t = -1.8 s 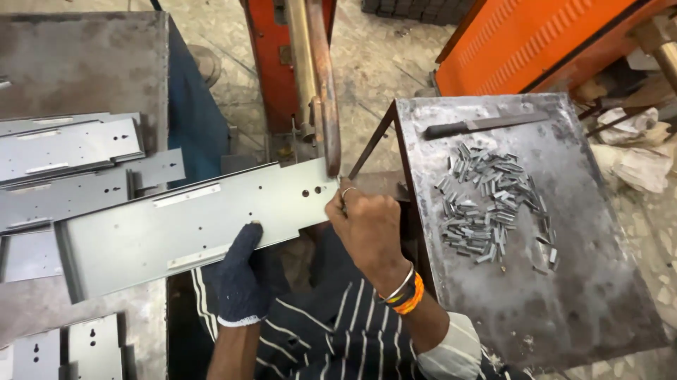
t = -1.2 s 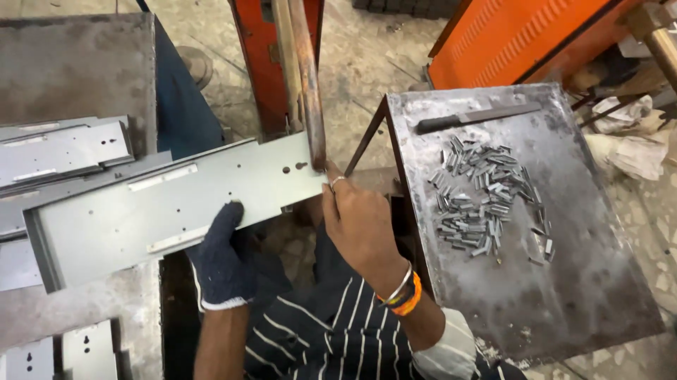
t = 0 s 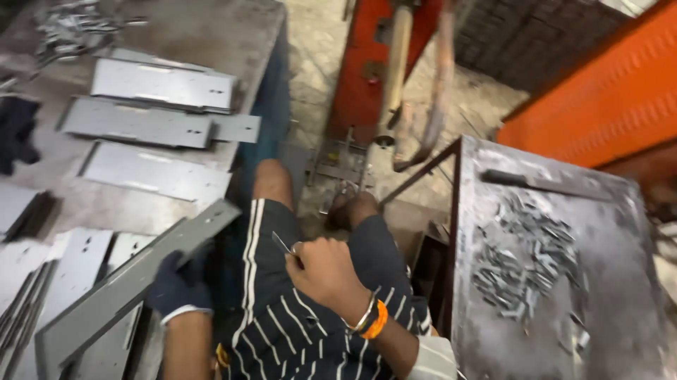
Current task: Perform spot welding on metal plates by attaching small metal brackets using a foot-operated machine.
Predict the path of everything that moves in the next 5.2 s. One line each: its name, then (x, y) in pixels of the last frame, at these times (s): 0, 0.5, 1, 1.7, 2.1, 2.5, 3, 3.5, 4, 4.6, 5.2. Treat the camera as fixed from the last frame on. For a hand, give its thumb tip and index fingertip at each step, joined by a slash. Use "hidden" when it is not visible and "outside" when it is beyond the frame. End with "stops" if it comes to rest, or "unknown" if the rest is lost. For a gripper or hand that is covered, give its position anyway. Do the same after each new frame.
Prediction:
grey perforated metal plate: (132, 287) outside outside outside hidden hidden hidden hidden hidden hidden hidden
grey perforated metal plate: (156, 174) (156, 174) (150, 179) (201, 179) (317, 211) (321, 214) (341, 215) (348, 215) (358, 219) (360, 227) (327, 225)
thin flat metal strip tool: (282, 244) (283, 237) (305, 230) (345, 220) (413, 246) (482, 241) (478, 242) (475, 234) (381, 241) (374, 230) (425, 230)
small metal bracket: hidden hidden hidden hidden hidden hidden hidden hidden (373, 227) (353, 236) (418, 216)
left hand: (157, 253)/(158, 246) (178, 235)/(182, 233) (174, 200)/(175, 208) (195, 190)/(201, 177) (297, 224)/(295, 210) (283, 226)/(291, 218) (304, 251)/(311, 225) (329, 236)/(327, 222) (346, 239)/(346, 233) (349, 241)/(348, 229) (333, 258)/(340, 238)
right hand: (289, 254)/(300, 262) (290, 251)/(300, 255) (312, 242)/(320, 249) (348, 231)/(349, 233) (413, 259)/(411, 255) (473, 241)/(480, 243) (478, 249)/(483, 245) (465, 236)/(474, 232) (379, 245)/(386, 231) (381, 240)/(380, 230) (417, 232)/(424, 232)

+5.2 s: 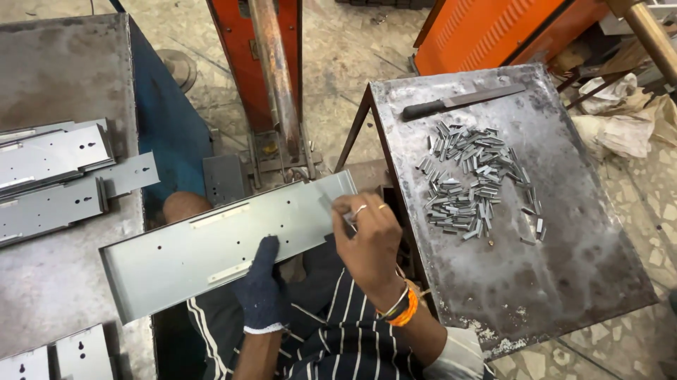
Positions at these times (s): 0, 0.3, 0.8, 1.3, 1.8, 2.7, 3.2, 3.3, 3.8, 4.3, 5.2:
grey perforated metal plate: (227, 245) (215, 252) (183, 255) (132, 240) (155, 231) (155, 193) (71, 369) outside outside stops
grey perforated metal plate: (51, 209) (51, 209) (51, 209) (51, 209) (51, 209) (51, 209) (51, 209) (51, 209) (51, 209) outside outside
thin flat metal strip tool: (336, 208) (350, 206) (336, 198) (306, 185) (316, 187) (311, 157) (215, 277) (203, 297) (212, 270) (222, 259) (220, 235)
small metal bracket: (324, 196) (343, 187) (328, 182) (295, 167) (309, 167) (306, 146) hidden hidden hidden hidden hidden
left hand: (275, 263)/(274, 241) (257, 249)/(260, 234) (240, 261)/(245, 245) (210, 226)/(218, 198) (224, 223)/(237, 201) (216, 199)/(230, 186) (140, 296)/(128, 287) (119, 320)/(116, 312) (142, 308)/(145, 304) (34, 220)/(59, 220) (61, 268)/(75, 268)
right hand: (329, 213)/(335, 210) (348, 200)/(359, 191) (332, 200)/(335, 197) (294, 177)/(302, 172) (305, 177)/(313, 172) (304, 168)/(313, 161) (229, 293)/(249, 294) (218, 313)/(240, 312) (222, 286)/(240, 285) (230, 276)/(248, 276) (232, 252)/(244, 253)

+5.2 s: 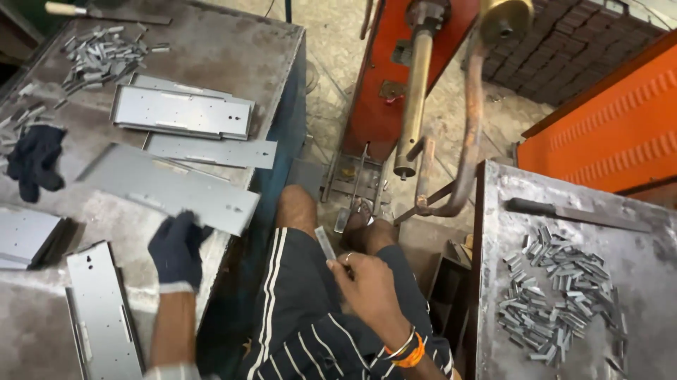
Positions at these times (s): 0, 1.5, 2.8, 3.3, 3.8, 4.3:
grey perforated metal plate: (169, 189) (330, 253) (344, 254) (325, 253) (308, 247) (296, 237)
thin flat metal strip tool: (326, 245) (516, 252) (397, 269) (463, 273) (457, 265) (459, 262)
small metal bracket: hidden hidden (393, 265) (460, 251) (456, 241) (457, 232)
left hand: (188, 216)/(194, 220) (345, 281)/(349, 262) (366, 274)/(369, 261) (354, 281)/(359, 262) (338, 268)/(341, 256) (329, 262)/(335, 248)
right hand: (332, 264)/(337, 269) (502, 255)/(520, 252) (404, 279)/(403, 263) (460, 266)/(477, 261) (455, 258)/(457, 252) (454, 249)/(460, 239)

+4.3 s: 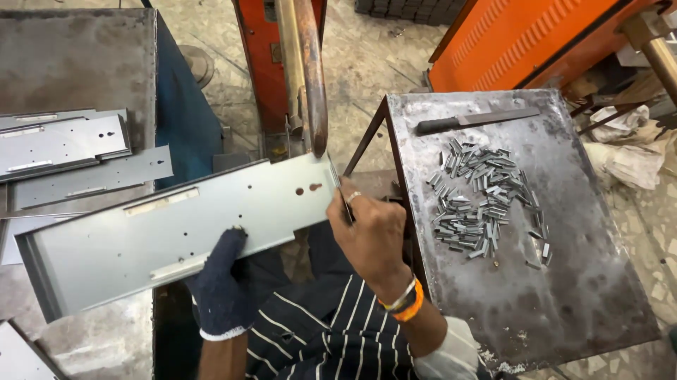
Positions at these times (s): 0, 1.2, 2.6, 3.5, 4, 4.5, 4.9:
grey perforated metal plate: (180, 234) (169, 199) (38, 343) stops
grey perforated metal plate: (23, 228) (23, 228) (23, 228) (45, 242) (78, 269) (155, 222) (280, 214)
thin flat metal strip tool: (345, 203) (327, 178) (220, 297) (240, 270) (246, 257) (343, 209) (427, 179)
small metal bracket: (334, 174) (320, 160) hidden hidden hidden hidden hidden
left hand: (239, 247)/(243, 231) (225, 223)/(223, 204) (121, 355)/(124, 350) (128, 248)/(130, 260) (122, 270)/(125, 265) (150, 236)/(155, 225) (255, 252)/(250, 232)
right hand: (335, 192)/(340, 180) (320, 180)/(325, 159) (234, 306)/(236, 296) (255, 279)/(255, 273) (259, 265)/(259, 262) (353, 223)/(349, 221) (415, 181)/(423, 180)

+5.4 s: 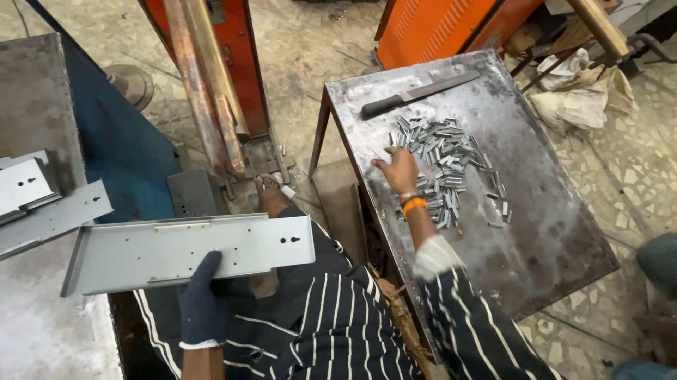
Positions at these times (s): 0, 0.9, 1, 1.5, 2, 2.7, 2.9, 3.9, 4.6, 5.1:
grey perforated metal plate: (188, 253) (185, 253) (176, 258) (165, 273) (107, 305) (4, 326) outside outside outside outside
thin flat metal strip tool: (359, 176) (272, 225) (272, 217) (244, 237) (287, 211) (289, 208) (278, 193) (273, 178) (212, 269) (173, 327)
small metal bracket: hidden (254, 237) (260, 238) (238, 235) (277, 201) (274, 182) (264, 172) (263, 163) hidden hidden
left hand: (223, 271)/(218, 252) (251, 243)/(237, 222) (250, 244)/(236, 224) (247, 256)/(243, 236) (224, 251)/(224, 233) (200, 253)/(202, 230) (188, 239)/(190, 213) (179, 218)/(197, 196) (156, 261)/(156, 239) outside
right hand: (372, 163)/(382, 153) (266, 239)/(266, 217) (271, 223)/(276, 212) (255, 249)/(252, 239) (290, 215)/(298, 202) (278, 202)/(282, 185) (268, 191)/(278, 188) (264, 189)/(269, 161) (235, 217)/(254, 221) (185, 336)/(194, 326)

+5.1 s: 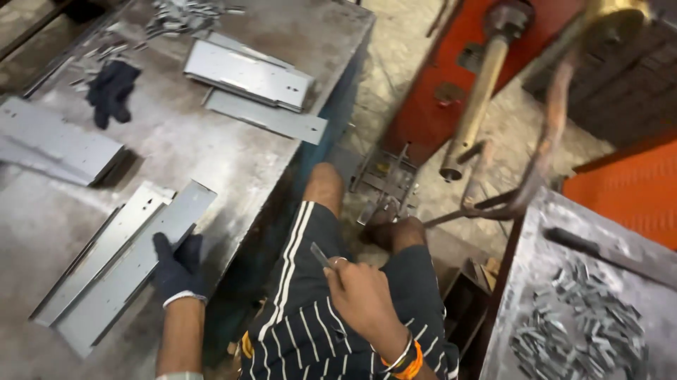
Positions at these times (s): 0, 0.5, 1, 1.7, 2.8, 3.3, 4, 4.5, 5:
grey perforated metal plate: (135, 269) (299, 233) stops
grey perforated metal plate: (264, 116) (264, 116) (262, 113) (254, 173) (351, 190) (380, 207) (405, 214) (406, 220) (399, 222)
thin flat metal strip tool: (322, 256) (332, 248) (356, 244) (344, 246) (485, 260) (538, 278) (460, 250) (470, 244) (442, 238)
small metal bracket: hidden hidden hidden hidden hidden hidden hidden (417, 247) (440, 231)
left hand: (192, 239)/(182, 237) (259, 205)/(256, 198) (279, 148)/(269, 122) (283, 188)/(266, 189) (355, 200)/(353, 186) (376, 239)/(388, 219) (421, 244)/(413, 224) (414, 247)/(408, 227) (409, 246)/(407, 234)
right hand: (327, 270)/(331, 268) (337, 261)/(339, 263) (362, 258)/(369, 266) (350, 259)/(355, 258) (482, 261)/(478, 262) (531, 278)/(550, 275) (446, 262)/(461, 239) (461, 248)/(468, 240) (446, 256)/(448, 242)

